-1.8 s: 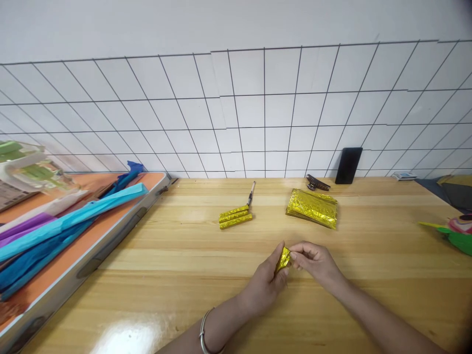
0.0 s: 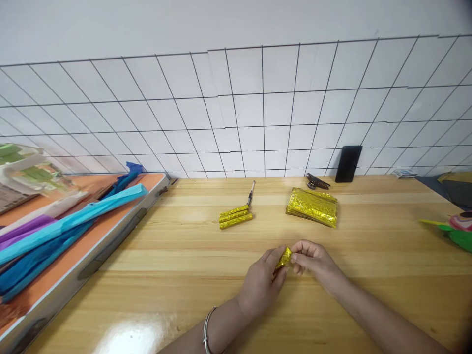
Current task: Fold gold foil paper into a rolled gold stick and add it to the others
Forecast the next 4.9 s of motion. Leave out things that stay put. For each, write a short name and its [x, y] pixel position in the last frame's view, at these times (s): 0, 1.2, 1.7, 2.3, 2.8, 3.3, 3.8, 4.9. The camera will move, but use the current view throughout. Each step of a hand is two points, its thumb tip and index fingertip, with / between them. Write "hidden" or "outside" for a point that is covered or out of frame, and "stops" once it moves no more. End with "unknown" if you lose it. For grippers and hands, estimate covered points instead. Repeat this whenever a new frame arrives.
left hand: [282, 269]/[286, 248] [282, 265]/[287, 250] [284, 269]/[288, 250] [282, 265]/[284, 246] [283, 266]/[286, 248] [284, 260]/[286, 251] [289, 267]/[288, 246] [282, 257]/[283, 241]

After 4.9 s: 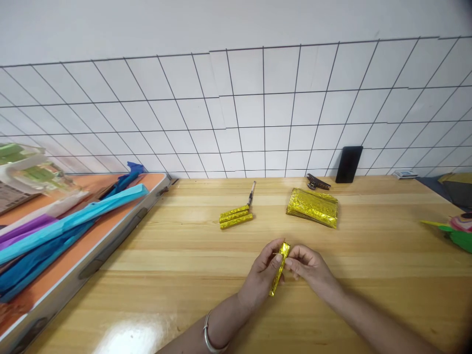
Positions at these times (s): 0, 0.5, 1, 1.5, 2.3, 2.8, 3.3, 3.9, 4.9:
gold foil roll: [279, 269] [279, 271] [280, 271] [279, 271] [282, 254] [287, 246] [284, 247] [281, 246] [284, 238]
left hand: [282, 257]/[283, 241] [283, 259]/[286, 244] [285, 260]/[287, 245] [285, 261]/[289, 246] [274, 251]/[278, 236] [280, 262]/[278, 243] [279, 261]/[277, 248] [275, 258]/[272, 247] [268, 246]/[262, 241]
right hand: [288, 260]/[292, 265] [294, 255]/[295, 253] [295, 253]/[292, 250] [294, 253]/[293, 251] [301, 243]/[299, 243] [305, 238]/[305, 238] [303, 240]/[303, 241] [303, 241]/[303, 244] [306, 240]/[305, 242]

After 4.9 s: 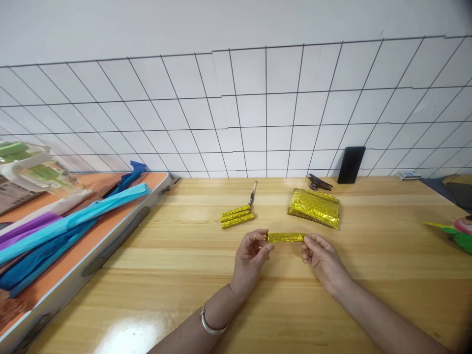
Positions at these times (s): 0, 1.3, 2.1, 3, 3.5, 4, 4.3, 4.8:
gold foil roll: [285, 238] [284, 236] [282, 243] [285, 246] [291, 259] [287, 257] [280, 256] [291, 260]
left hand: [270, 245]/[264, 241] [273, 245]/[265, 230] [273, 252]/[272, 241] [276, 254]/[273, 243] [281, 259]/[276, 250] [279, 253]/[277, 256] [277, 253]/[275, 256] [285, 260]/[277, 249]
right hand: [308, 240]/[307, 242] [306, 241]/[306, 246] [305, 242]/[305, 246] [298, 254]/[297, 238] [293, 266]/[286, 251] [295, 262]/[285, 250] [291, 268]/[280, 254] [293, 264]/[287, 249]

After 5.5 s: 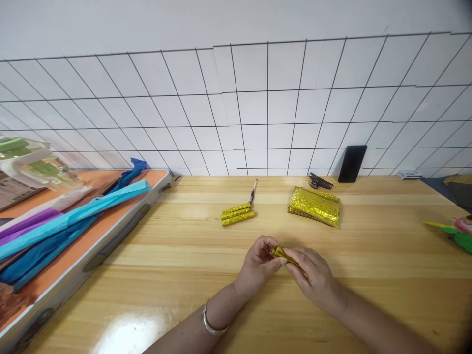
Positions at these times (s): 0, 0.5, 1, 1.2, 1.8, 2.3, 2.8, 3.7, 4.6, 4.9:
gold foil roll: [291, 262] [293, 260] [287, 257] [286, 255] [294, 261] [300, 274] [297, 274] [294, 276] [293, 274] [297, 272]
left hand: [286, 261]/[278, 249] [281, 257]/[275, 250] [281, 254]/[277, 256] [282, 256]/[279, 258] [284, 260]/[281, 261] [283, 260]/[283, 260] [284, 259]/[283, 260] [285, 259]/[283, 255] [286, 257]/[281, 249] [296, 272]/[291, 245]
right hand: [293, 264]/[285, 251] [294, 263]/[287, 248] [296, 262]/[287, 252] [296, 262]/[287, 253] [296, 263]/[291, 258] [294, 258]/[287, 252] [293, 261]/[288, 253] [293, 264]/[287, 253] [294, 262]/[288, 249] [296, 259]/[291, 252]

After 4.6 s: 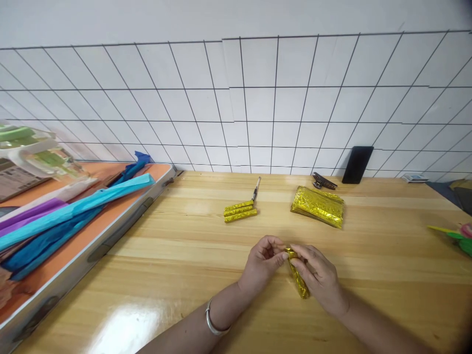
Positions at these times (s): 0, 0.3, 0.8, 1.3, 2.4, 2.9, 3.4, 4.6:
gold foil roll: [297, 273] [301, 271] [288, 262] [287, 263] [288, 274] [290, 270] [288, 269] [295, 257]
left hand: [290, 256]/[285, 248] [300, 271]/[295, 244] [296, 271]/[286, 234] [286, 260]/[288, 256] [294, 266]/[290, 262] [290, 264]/[289, 258] [289, 263]/[291, 261] [288, 257]/[288, 258]
right hand: [298, 261]/[292, 248] [300, 258]/[295, 252] [298, 264]/[291, 253] [302, 264]/[298, 261] [301, 260]/[301, 259] [300, 260]/[299, 256] [301, 260]/[297, 253] [298, 264]/[293, 252]

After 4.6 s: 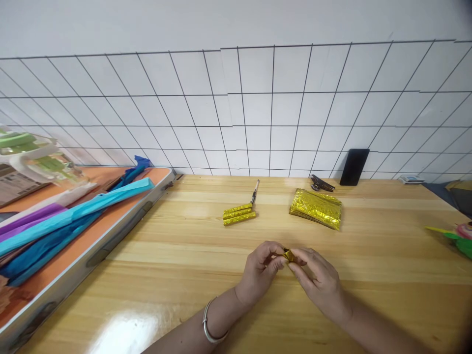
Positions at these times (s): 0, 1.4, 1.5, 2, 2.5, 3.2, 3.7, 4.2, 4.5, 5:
left hand: [285, 259]/[285, 260] [283, 263]/[285, 265] [282, 264]/[285, 267] [284, 269]/[286, 269] [285, 267]/[284, 272] [284, 265]/[286, 267] [283, 266]/[284, 268] [286, 259]/[281, 262] [286, 260]/[282, 253] [285, 264]/[284, 255]
right hand: [295, 266]/[290, 254] [297, 267]/[294, 262] [297, 268]/[293, 263] [296, 270]/[292, 265] [295, 271]/[291, 268] [296, 267]/[293, 265] [295, 270]/[291, 266] [294, 266]/[290, 258] [293, 264]/[290, 253] [296, 265]/[289, 254]

